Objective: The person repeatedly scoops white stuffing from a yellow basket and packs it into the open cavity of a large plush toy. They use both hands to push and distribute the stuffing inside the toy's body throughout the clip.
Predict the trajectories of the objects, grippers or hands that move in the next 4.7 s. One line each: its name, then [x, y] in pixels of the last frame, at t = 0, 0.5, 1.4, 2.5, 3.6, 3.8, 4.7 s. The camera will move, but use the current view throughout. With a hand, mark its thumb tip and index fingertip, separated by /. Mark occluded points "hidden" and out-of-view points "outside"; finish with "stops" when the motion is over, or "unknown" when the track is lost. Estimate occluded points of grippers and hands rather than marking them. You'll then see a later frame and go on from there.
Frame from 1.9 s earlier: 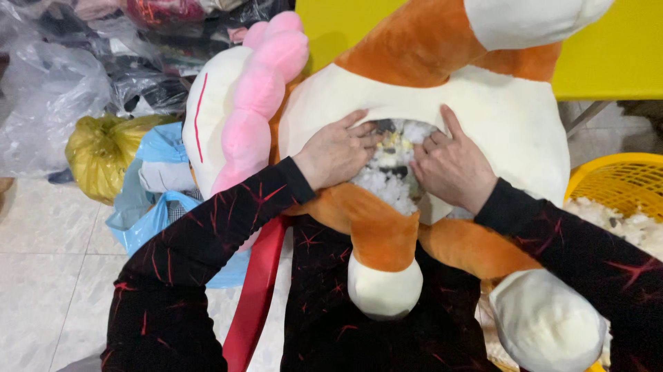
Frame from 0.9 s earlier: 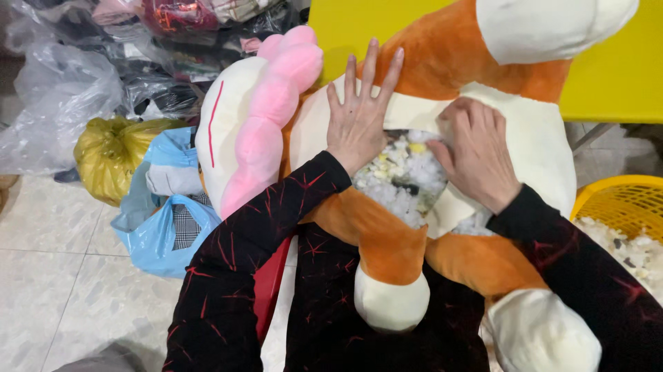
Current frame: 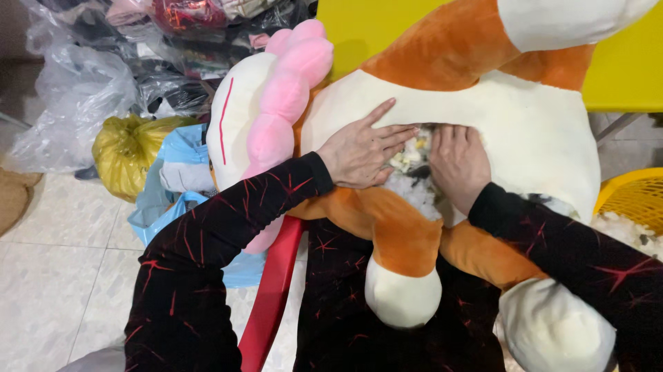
left hand: [388, 175]/[401, 139] [382, 178]/[397, 161] [388, 180]/[426, 161] [360, 243]/[402, 242] [347, 243]/[377, 221] [343, 221]/[372, 208] [405, 162]/[425, 76]
right hand: [443, 152]/[448, 132] [458, 200]/[437, 164] [440, 214]/[447, 167] [448, 199]/[437, 167] [402, 241]/[406, 211] [413, 204]/[412, 168] [444, 174]/[453, 134]

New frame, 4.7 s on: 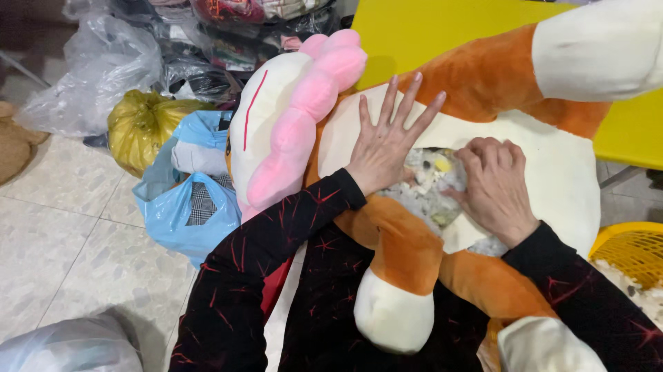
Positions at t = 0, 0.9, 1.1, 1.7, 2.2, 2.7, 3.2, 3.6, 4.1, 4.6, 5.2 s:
large orange and white plush toy: [425, 160] [426, 158] [429, 153] [433, 164] [434, 159] [442, 161] [431, 159] [433, 156] [437, 157] [434, 174] [428, 163]
left hand: [409, 174]/[437, 93] [397, 168]/[402, 148] [391, 158]/[392, 144] [411, 174]/[433, 157] [410, 162]/[433, 141] [446, 144]/[457, 123] [447, 104]/[445, 65] [455, 90]/[441, 62] [456, 120]/[453, 50] [428, 177]/[444, 166] [394, 165]/[393, 159]
right hand: [447, 189]/[459, 150] [435, 175]/[442, 142] [446, 176]/[457, 167] [446, 202]/[452, 160] [444, 184]/[471, 152] [480, 185]/[487, 155] [474, 113]/[487, 87] [487, 112]/[499, 93] [449, 233]/[451, 185] [462, 229]/[454, 202] [432, 197]/[469, 185]

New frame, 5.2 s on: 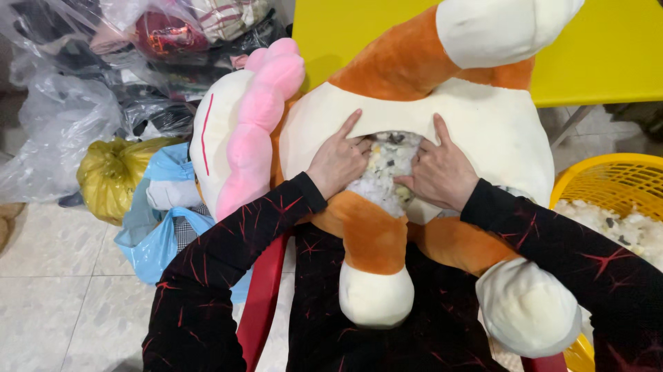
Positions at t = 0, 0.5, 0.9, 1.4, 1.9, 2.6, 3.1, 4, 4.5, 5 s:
large orange and white plush toy: [388, 153] [384, 162] [386, 151] [384, 170] [385, 156] [389, 151] [393, 145] [398, 145] [402, 151] [400, 156]
left hand: [357, 160]/[357, 155] [370, 185]/[378, 181] [369, 167]/[375, 137] [370, 188]/[377, 178] [368, 209]/[361, 175] [364, 186]/[374, 151] [365, 179]/[359, 136] [374, 159]/[380, 125] [366, 165]/[371, 138] [380, 177]/[386, 168]
right hand: [397, 184]/[430, 168] [403, 201]/[399, 174] [397, 177]/[406, 131] [414, 202]/[400, 176] [398, 202]/[412, 185] [404, 187]/[388, 154] [409, 160]/[412, 137] [412, 163]/[432, 135] [426, 168]/[444, 174] [434, 199]/[425, 171]

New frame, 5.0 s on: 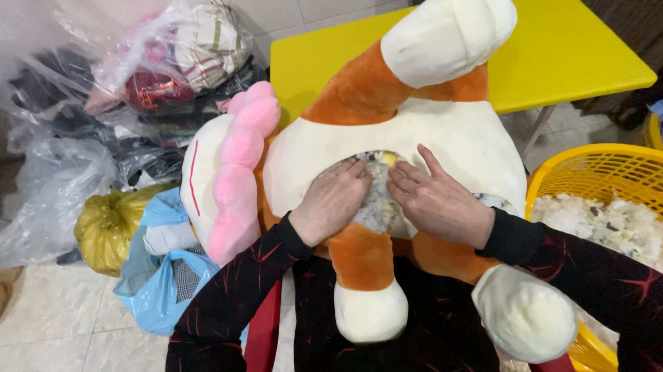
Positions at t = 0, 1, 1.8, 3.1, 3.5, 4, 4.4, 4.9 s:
large orange and white plush toy: [370, 170] [357, 171] [365, 163] [362, 183] [370, 169] [362, 165] stops
left hand: [354, 193]/[359, 183] [359, 199]/[363, 171] [363, 180]/[359, 144] [361, 201]/[365, 184] [366, 189]/[378, 164] [360, 176]/[361, 142] [354, 166]/[346, 140] [363, 174]/[351, 145]
right hand: [407, 206]/[395, 181] [394, 208]/[382, 185] [374, 156]/[369, 121] [388, 208]/[385, 191] [417, 173]/[403, 149] [376, 178]/[378, 143] [380, 169]/[397, 146] [382, 188]/[374, 158]

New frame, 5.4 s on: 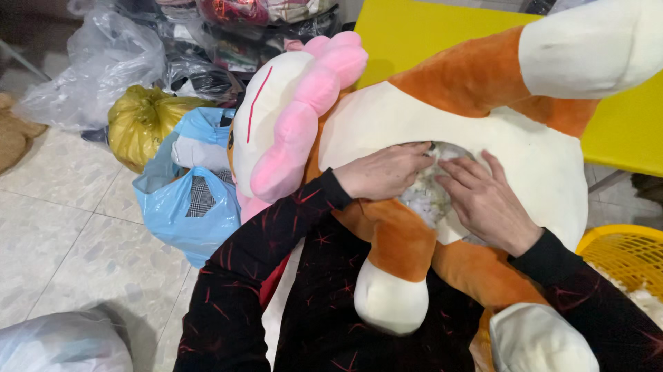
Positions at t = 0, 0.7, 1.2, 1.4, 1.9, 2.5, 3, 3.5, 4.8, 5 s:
large orange and white plush toy: [425, 162] [427, 146] [430, 149] [428, 146] [426, 141] [433, 139] [437, 144] [438, 147] [447, 152] [445, 150]
left hand: [407, 175]/[428, 160] [390, 238]/[426, 236] [392, 236]/[428, 232] [384, 240]/[419, 214] [372, 130]/[382, 92] [375, 126]/[385, 92] [366, 118]/[389, 96] [380, 119]/[394, 97] [378, 235]/[404, 222] [382, 246]/[398, 214]
right hand: [450, 199]/[437, 176] [416, 164]/[386, 152] [387, 177]/[370, 204] [393, 169]/[379, 191] [373, 169]/[372, 158] [372, 202]/[380, 218] [409, 138]/[395, 137] [380, 183]/[376, 190] [439, 160]/[401, 171] [440, 167]/[419, 177]

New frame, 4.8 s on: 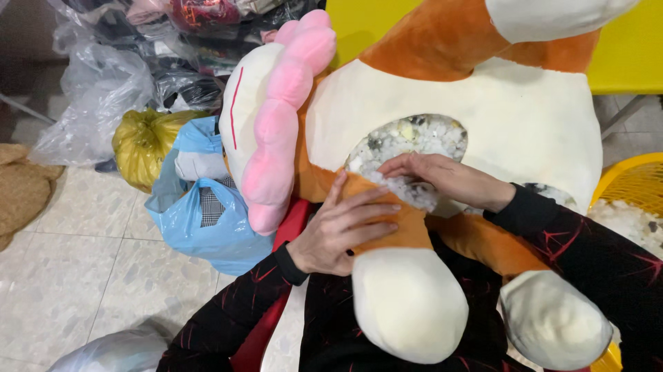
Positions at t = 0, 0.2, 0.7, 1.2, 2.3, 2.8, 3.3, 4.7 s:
large orange and white plush toy: [423, 145] [421, 143] [417, 150] [414, 144] [411, 151] [417, 145] [415, 144] [408, 154]
left hand: [370, 244]/[392, 227] [374, 255]/[383, 220] [396, 302]/[411, 275] [388, 310]/[410, 262] [364, 272]/[383, 205] [376, 231]/[388, 195] [357, 254]/[375, 173] [386, 203]/[362, 202]
right hand: [416, 155]/[384, 171] [420, 160]/[405, 173] [400, 233]/[390, 252] [406, 198]/[374, 211] [397, 229]/[381, 244] [396, 191]/[380, 159] [407, 194]/[383, 156] [416, 193]/[403, 166]

